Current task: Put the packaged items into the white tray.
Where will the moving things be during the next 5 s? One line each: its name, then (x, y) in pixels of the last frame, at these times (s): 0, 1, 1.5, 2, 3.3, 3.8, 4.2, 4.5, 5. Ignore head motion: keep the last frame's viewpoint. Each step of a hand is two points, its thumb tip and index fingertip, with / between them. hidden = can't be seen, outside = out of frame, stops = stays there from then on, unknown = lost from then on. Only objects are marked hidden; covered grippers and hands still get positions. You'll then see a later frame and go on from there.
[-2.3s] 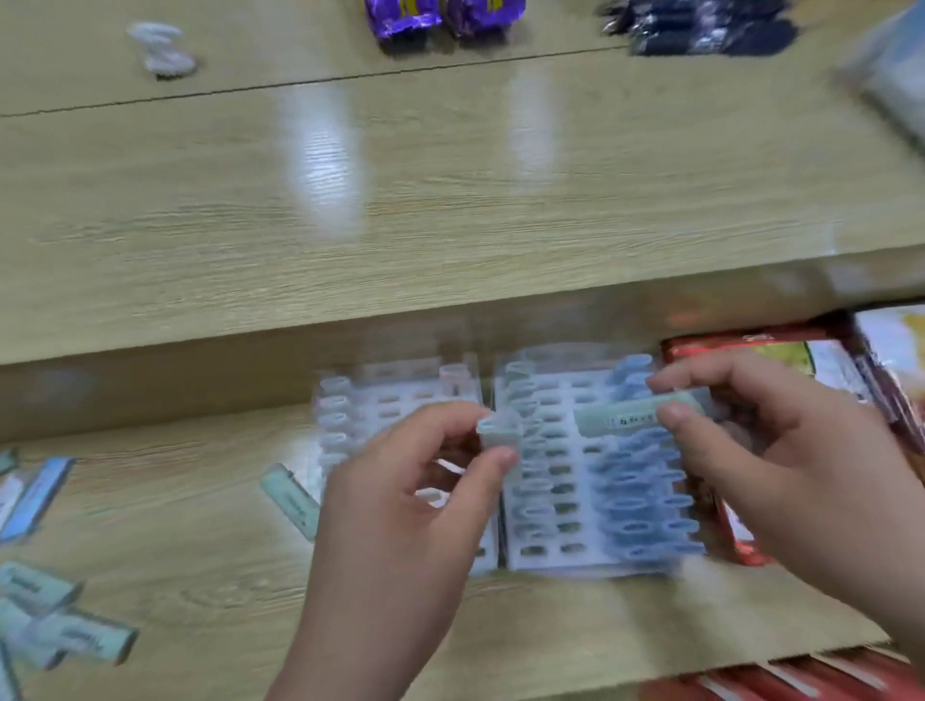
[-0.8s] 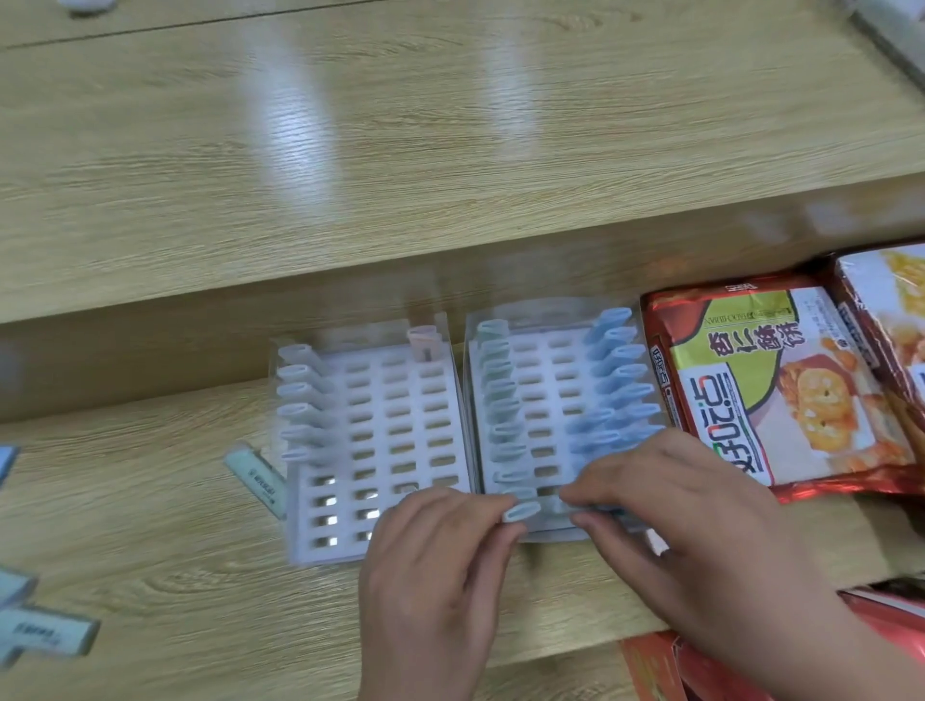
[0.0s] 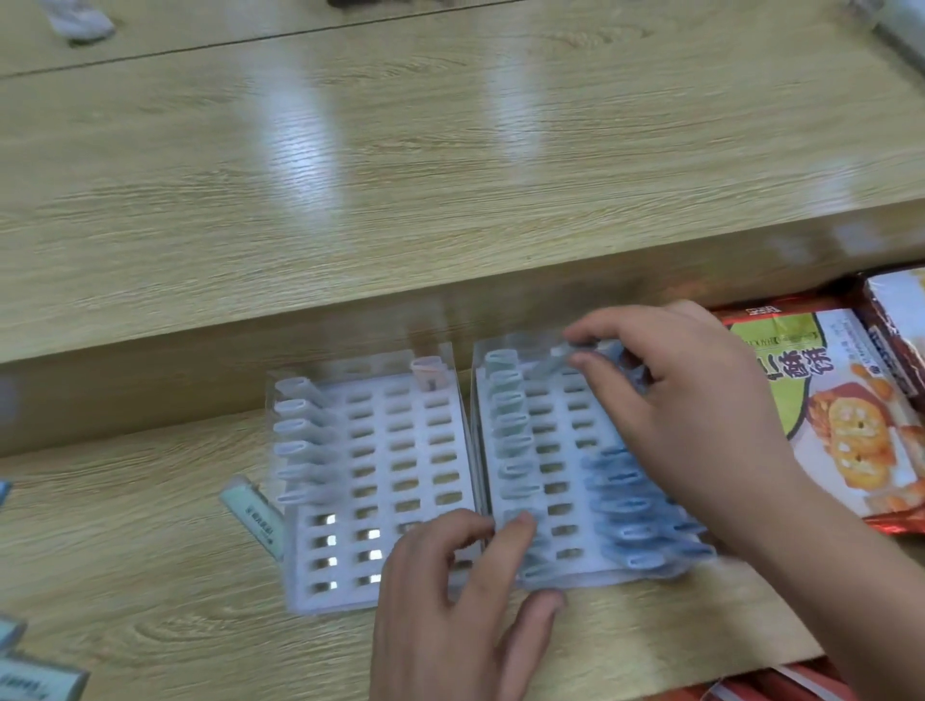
green packaged eraser: outside outside outside outside (541, 390) (554, 396) stops
green packaged eraser: (36, 682) (15, 660) (6, 650) (40, 587) (563, 364) (554, 374) stops
green packaged eraser: (256, 517) (256, 517) (256, 517) (256, 517) (256, 517) (256, 517) (250, 514) (246, 511) (228, 519)
left hand: (556, 583)/(527, 511) (8, 647)/(14, 569) outside outside (519, 398)/(529, 395) (536, 418)/(548, 396) (332, 492)/(351, 462) (86, 622)/(106, 568) outside
right hand: (575, 360)/(567, 341) (71, 566)/(92, 517) outside outside/(19, 580) (575, 365)/(560, 353) (564, 377)/(564, 372) (551, 380)/(531, 373) (143, 593)/(155, 552) (171, 596)/(128, 537)

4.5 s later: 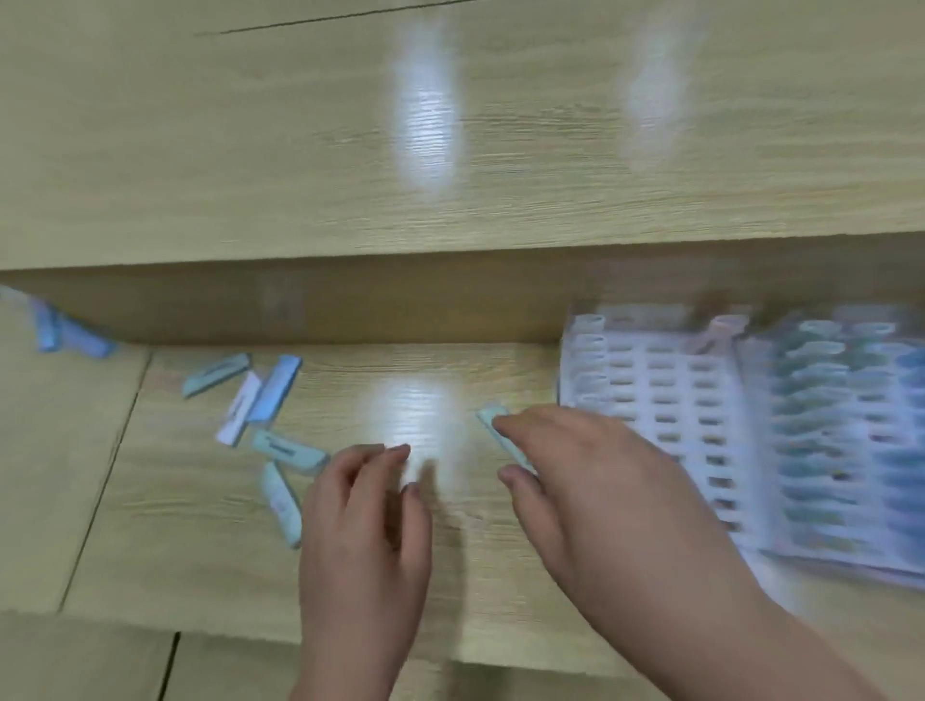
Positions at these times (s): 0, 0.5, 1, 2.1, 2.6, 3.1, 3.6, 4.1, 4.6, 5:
green packaged eraser: (282, 503) (276, 492) (412, 467) outside (905, 424) hidden hidden hidden hidden hidden
green packaged eraser: (502, 432) (435, 440) (512, 441) (879, 395) (864, 403) hidden hidden hidden hidden hidden
white packaged eraser: (238, 408) (238, 408) (238, 408) (238, 408) (238, 408) (238, 408) (238, 408) (230, 404) (293, 379) (565, 400)
green packaged eraser: (289, 451) (289, 451) (289, 451) (289, 451) (289, 451) (289, 451) (289, 451) (299, 440) (385, 426) (772, 486)
left hand: (409, 489)/(406, 451) (287, 484)/(262, 444) (430, 420)/(415, 422) outside (901, 433)/(907, 421) (701, 417)/(710, 389) (241, 463)/(254, 438) (221, 416)/(217, 413) (299, 393)/(306, 395) (569, 403)/(587, 369)
right hand: (502, 472)/(494, 442) (431, 490)/(404, 431) (491, 413)/(495, 416) outside (922, 409)/(915, 399) (877, 367)/(854, 356) (347, 457)/(348, 434) (277, 447)/(287, 436) (367, 433)/(350, 407) (803, 539)/(782, 450)

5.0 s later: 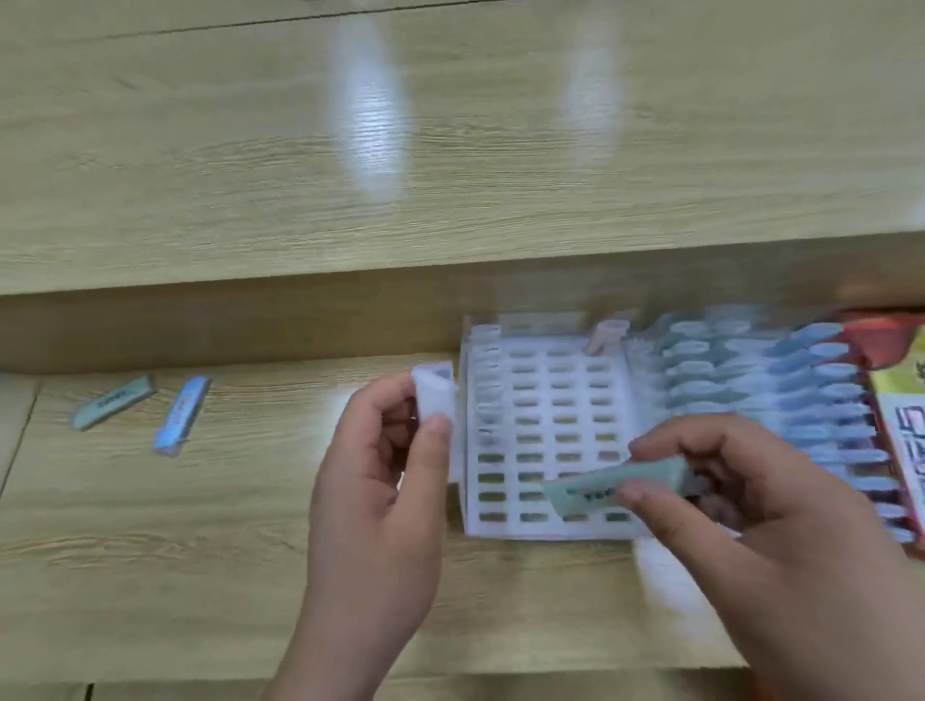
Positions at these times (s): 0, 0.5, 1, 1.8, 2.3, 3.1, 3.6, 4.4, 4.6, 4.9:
white packaged eraser: (438, 416) (497, 448) (488, 435) (488, 455) stops
green packaged eraser: (616, 486) (661, 458) (694, 426) (851, 380) (769, 424) hidden hidden hidden hidden hidden
green packaged eraser: (113, 402) (113, 402) (113, 402) (113, 402) (113, 402) (113, 402) (113, 402) (198, 391) (375, 383) (725, 418)
blue packaged eraser: (182, 413) (182, 413) (182, 413) (182, 413) (182, 413) (182, 413) (182, 413) (375, 370) (625, 361) (887, 376)
left hand: (444, 419)/(452, 387) (475, 444)/(486, 415) (469, 461)/(484, 429) (733, 445)/(720, 388) (713, 450)/(705, 390) (398, 465)/(403, 405) (87, 436)/(64, 407) (175, 396)/(162, 376) (353, 399)/(335, 347) (690, 428)/(698, 391)
right hand: (617, 539)/(622, 452) (684, 465)/(656, 421) (734, 429)/(700, 365) (907, 386)/outside (812, 431)/(784, 418) (512, 430)/(491, 415) (138, 426)/(203, 387) (376, 386)/(358, 358) (658, 373)/(664, 331) outside

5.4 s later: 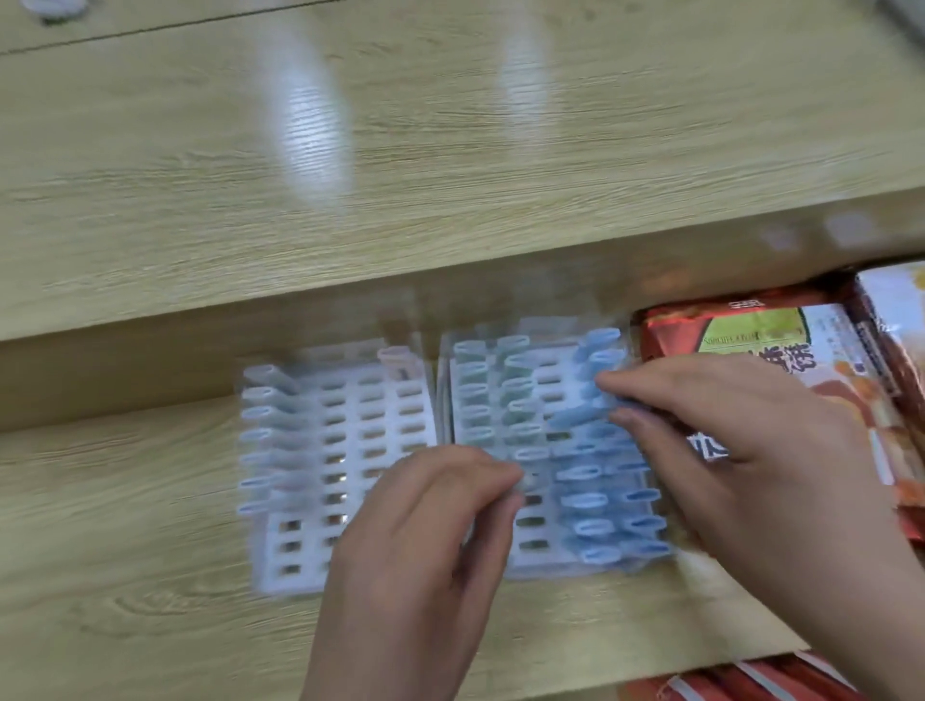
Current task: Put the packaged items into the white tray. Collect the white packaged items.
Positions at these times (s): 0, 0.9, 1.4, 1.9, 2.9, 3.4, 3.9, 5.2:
blue packaged eraser: (590, 412) (569, 428) hidden hidden hidden hidden hidden hidden
left hand: (503, 484)/(510, 471) (538, 487)/(529, 454) (240, 690)/(253, 580) unknown
right hand: (630, 412)/(608, 381) (628, 440)/(581, 425) (463, 610)/(423, 532) unknown

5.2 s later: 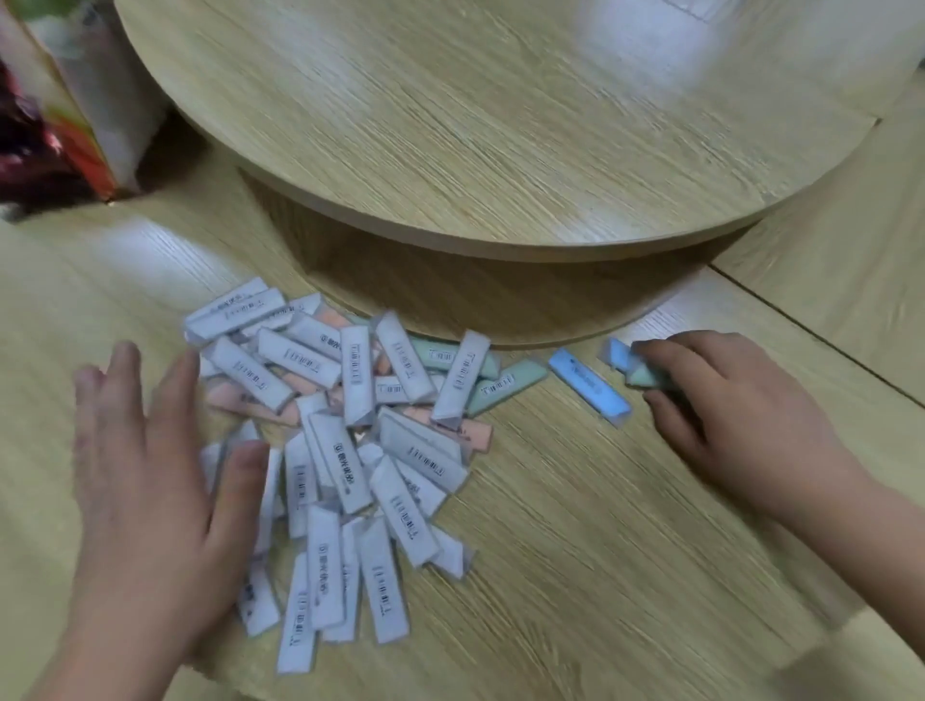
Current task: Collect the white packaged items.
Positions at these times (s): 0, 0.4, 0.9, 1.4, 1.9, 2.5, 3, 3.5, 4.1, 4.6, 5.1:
bunch of blue and green erasers: (636, 364) (580, 368) (584, 386) (581, 362) (531, 393) (567, 415) (503, 427) (524, 420) (431, 394) (446, 404) (454, 430)
bunch of white packaged erasers: (243, 330) (265, 325) (271, 361) (314, 341) (272, 343) (307, 377) (329, 375) (238, 345) (232, 422) (252, 424) (284, 444)
green packaged eraser: (455, 358) (455, 358) (455, 358) (455, 358) (455, 358) (455, 358) (478, 364) (522, 363) (586, 362) stops
left hand: (255, 429)/(188, 355) (269, 345)/(251, 299) (312, 419)/(286, 310) (282, 391)/(289, 337) (287, 372)/(288, 319) (323, 404)/(324, 350) (327, 403)/(319, 349) (269, 375)/(241, 352) (252, 465)/(256, 398) (241, 450)/(261, 407) (292, 480)/(303, 406)
right hand: (658, 388)/(650, 354) (594, 400)/(592, 339) (607, 409)/(620, 384) (575, 386)/(583, 355) (514, 416)/(502, 374) (557, 446)/(555, 406) (484, 456)/(510, 414) (546, 436)/(518, 384) (404, 427)/(415, 369) (455, 427)/(446, 384) (444, 456)/(447, 388)

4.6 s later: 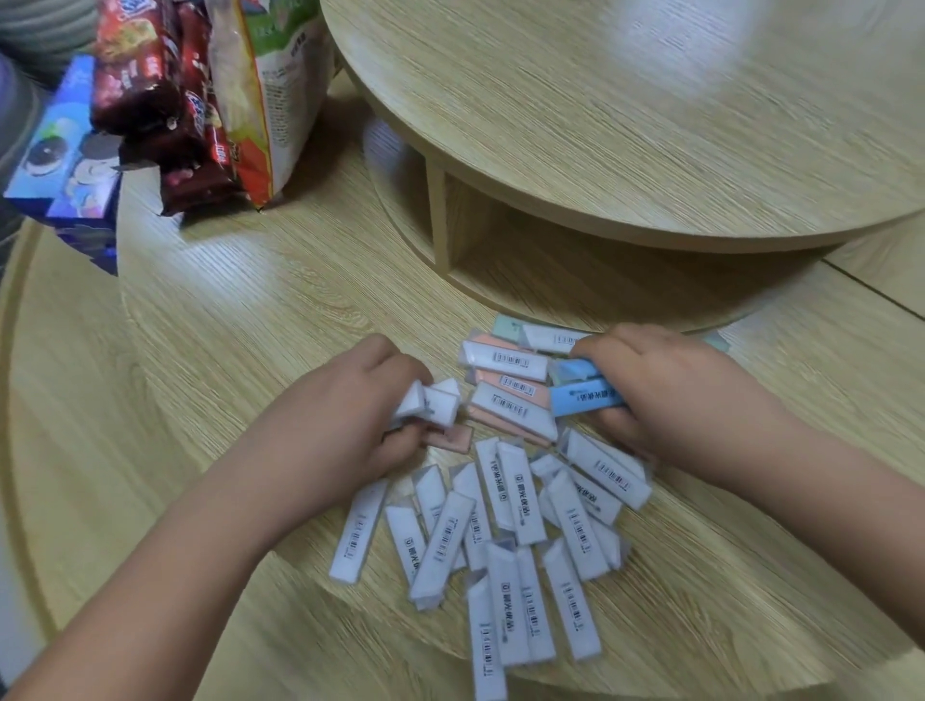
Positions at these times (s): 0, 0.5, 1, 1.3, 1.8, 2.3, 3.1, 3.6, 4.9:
bunch of blue and green erasers: (582, 390) (593, 414) (605, 411) (638, 421) (610, 470) (590, 461) (661, 467) (567, 589) (583, 426)
bunch of white packaged erasers: (428, 405) (449, 424) (430, 421) (358, 405) (329, 449) (371, 484) (370, 536) (517, 604) (517, 479)
white packaged eraser: hidden hidden (596, 465) (596, 465) (591, 430) (586, 394) (616, 406) stops
left hand: (421, 428)/(424, 392) (461, 456)/(453, 392) (428, 450)/(416, 404) (368, 428)/(360, 408) (352, 476)/(347, 448) (383, 504)/(366, 476) (405, 560)/(384, 524) (553, 654)/(499, 585) (533, 528)/(501, 490)
right hand: (596, 412)/(583, 372) (591, 438)/(581, 376) (629, 439)/(605, 380) (623, 449)/(618, 380) (586, 502)/(566, 428) (587, 478)/(564, 417) (638, 486)/(631, 422) (586, 576)/(571, 507) (581, 474)/(602, 408)

